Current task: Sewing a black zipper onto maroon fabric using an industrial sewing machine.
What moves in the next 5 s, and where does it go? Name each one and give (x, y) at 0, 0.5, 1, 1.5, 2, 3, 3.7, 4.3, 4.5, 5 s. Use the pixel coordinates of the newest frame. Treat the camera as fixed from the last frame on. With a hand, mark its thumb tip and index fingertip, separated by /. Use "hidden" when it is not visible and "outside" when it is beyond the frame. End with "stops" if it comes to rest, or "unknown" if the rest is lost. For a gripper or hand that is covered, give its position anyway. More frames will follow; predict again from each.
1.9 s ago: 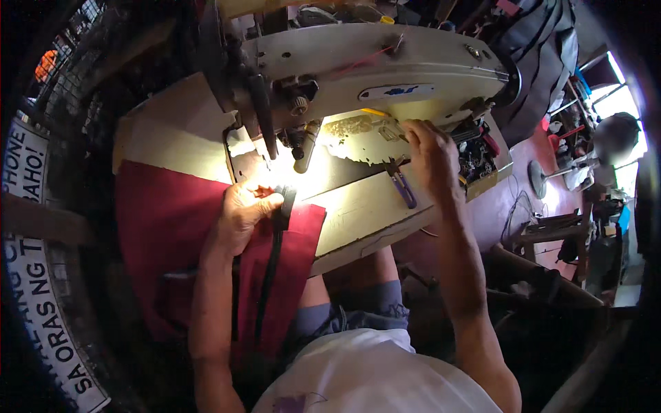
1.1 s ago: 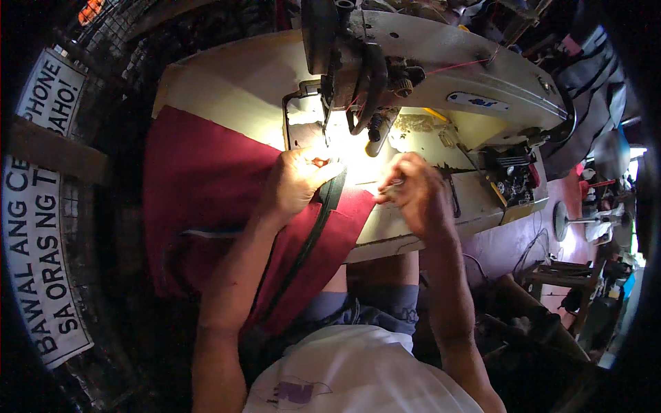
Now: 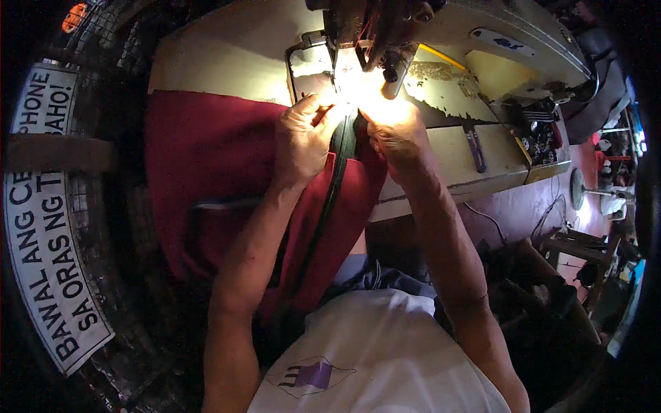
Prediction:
small metal zipper slider: hidden hidden hidden hidden hidden hidden hidden (397, 132) (379, 128) (356, 118)
left hand: (344, 106)/(349, 102) (367, 119)/(370, 112) (371, 114)/(373, 102) (373, 114)/(377, 102) (368, 117)/(368, 116) (371, 114)/(372, 113) (369, 113)/(370, 111) (363, 114)/(371, 110) (355, 112)/(363, 104) (349, 108)/(360, 102)
right hand: (363, 107)/(365, 104) (408, 91)/(398, 82) (397, 97)/(385, 79) (385, 98)/(386, 91) (385, 100)/(385, 86) (385, 107)/(385, 88) (386, 119)/(403, 85) (397, 140)/(399, 124) (386, 134)/(386, 124) (368, 118)/(374, 104)

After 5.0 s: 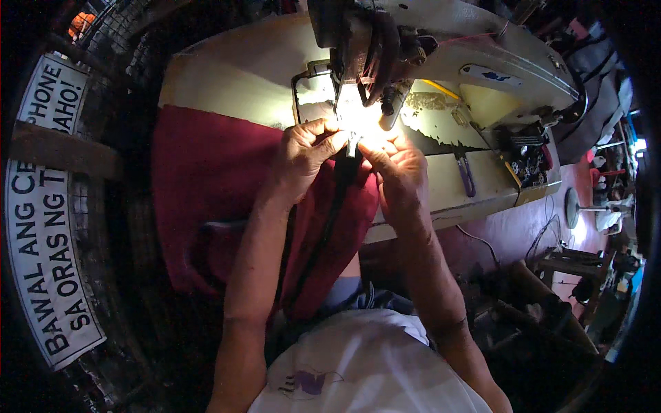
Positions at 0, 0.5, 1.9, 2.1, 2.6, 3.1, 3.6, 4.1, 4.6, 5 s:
small metal zipper slider: (352, 146) (353, 153) (353, 158) (351, 159) (353, 158) (356, 154) (357, 155) (361, 155) (362, 158) (368, 152)
left hand: (346, 136)/(356, 130) (352, 139)/(359, 142) (352, 147)/(355, 144) (354, 149)/(360, 141) (350, 148)/(356, 142) (349, 143)/(352, 141) (349, 140)/(356, 141) (351, 142)/(358, 143) (354, 144)/(357, 141) (354, 138)/(360, 139)
right hand: (363, 146)/(369, 132) (363, 149)/(371, 122) (363, 151)/(358, 141) (360, 152)/(358, 142) (361, 150)/(360, 143) (366, 146)/(363, 138) (366, 147)/(361, 139) (367, 150)/(364, 138) (371, 149)/(366, 140) (377, 148)/(390, 134)

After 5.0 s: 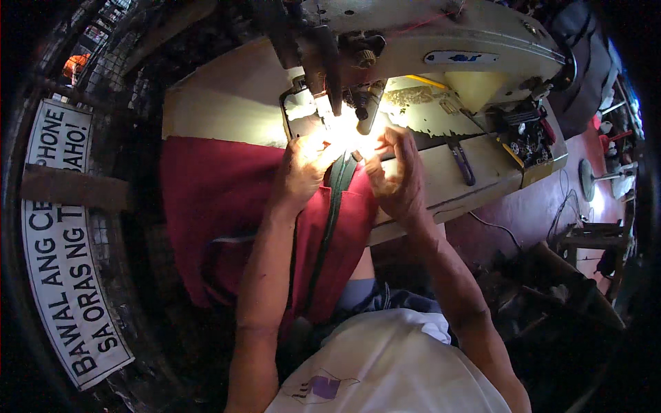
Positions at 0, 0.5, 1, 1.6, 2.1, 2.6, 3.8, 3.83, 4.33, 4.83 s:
maroon fabric bag panel with black zipper: (248, 212) (248, 214) (247, 214) (247, 213) (248, 215) (249, 217) (186, 263) (180, 267) (122, 196) (221, 166)
small metal zipper slider: (357, 156) (354, 155) (343, 162) hidden hidden hidden hidden hidden hidden hidden
left hand: (342, 145)/(349, 145) (340, 142)/(345, 143) (343, 144)/(345, 147) (340, 144)/(344, 146) (339, 141)/(344, 144) (341, 141)/(340, 143) (196, 273)/(222, 268) (180, 278)/(208, 273) (268, 145)/(259, 138) (340, 179)/(338, 178)
right hand: (366, 151)/(376, 135) (357, 163)/(361, 148) (354, 172)/(351, 159) (351, 169)/(352, 158) (352, 168)/(347, 158) (351, 184)/(348, 172) (258, 281)/(242, 253) (247, 286)/(233, 261) (207, 209)/(213, 179) (334, 208)/(337, 191)

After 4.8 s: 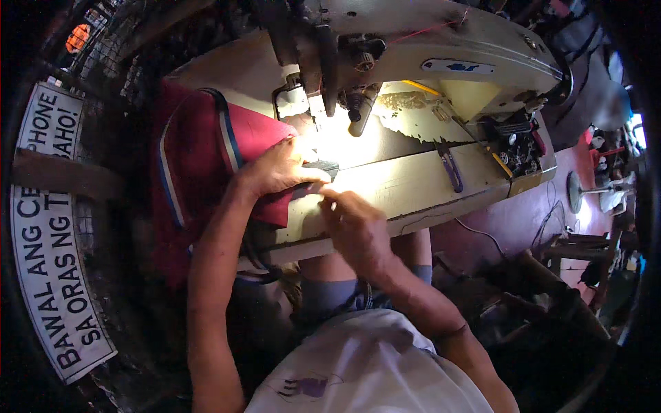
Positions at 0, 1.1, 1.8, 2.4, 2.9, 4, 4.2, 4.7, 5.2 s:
small maroon fabric tab: hidden hidden hidden (357, 161) (327, 154) (317, 153) (314, 153) (323, 154) (320, 153)
left hand: (329, 180)/(327, 179) (297, 162)/(301, 158) (299, 164)/(300, 159) (317, 170)/(316, 141) (318, 170)/(314, 138) (307, 178)/(310, 166) (308, 179)/(308, 167) (310, 180)/(318, 164) (310, 176)/(314, 162)
right hand: (322, 208)/(325, 191) (511, 155)/(509, 152) (548, 146)/(547, 139) (376, 157)/(373, 155) (326, 145)/(332, 150) (355, 173)/(344, 164) (354, 174)/(342, 165) (354, 167)/(349, 157) (361, 171)/(346, 157)

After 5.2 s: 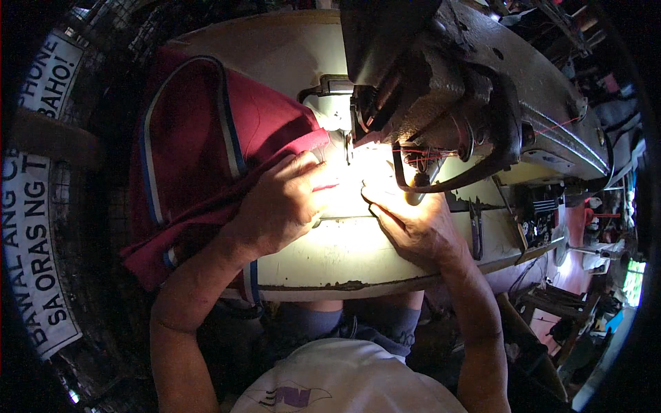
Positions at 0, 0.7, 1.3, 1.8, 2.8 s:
maroon fabric bag panel with black zipper: (212, 157) (209, 160) (208, 160) (208, 145) (205, 144)
small maroon fabric tab: (343, 183) (342, 181) (341, 183) (343, 166) (341, 165)
left hand: (326, 210)/(335, 194) (327, 213)/(334, 198) (325, 216)/(335, 199) (323, 194)/(343, 181) (327, 193)/(338, 184)
right hand: (384, 213)/(372, 195) (386, 210)/(373, 193) (381, 213)/(364, 194) (376, 212)/(364, 183) (379, 191)/(378, 170)

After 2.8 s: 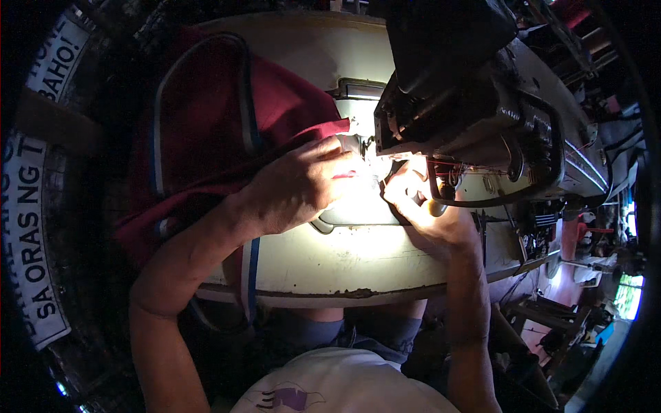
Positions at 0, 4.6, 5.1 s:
maroon fabric bag panel with black zipper: (217, 139) (231, 123) (226, 127)
small maroon fabric tab: (356, 171) (370, 166) (364, 171)
left hand: (342, 199)/(354, 190) (349, 189)/(373, 183) (345, 186)/(368, 174)
right hand: (392, 200)/(391, 178) (405, 216)/(409, 207) (379, 208)/(377, 193)

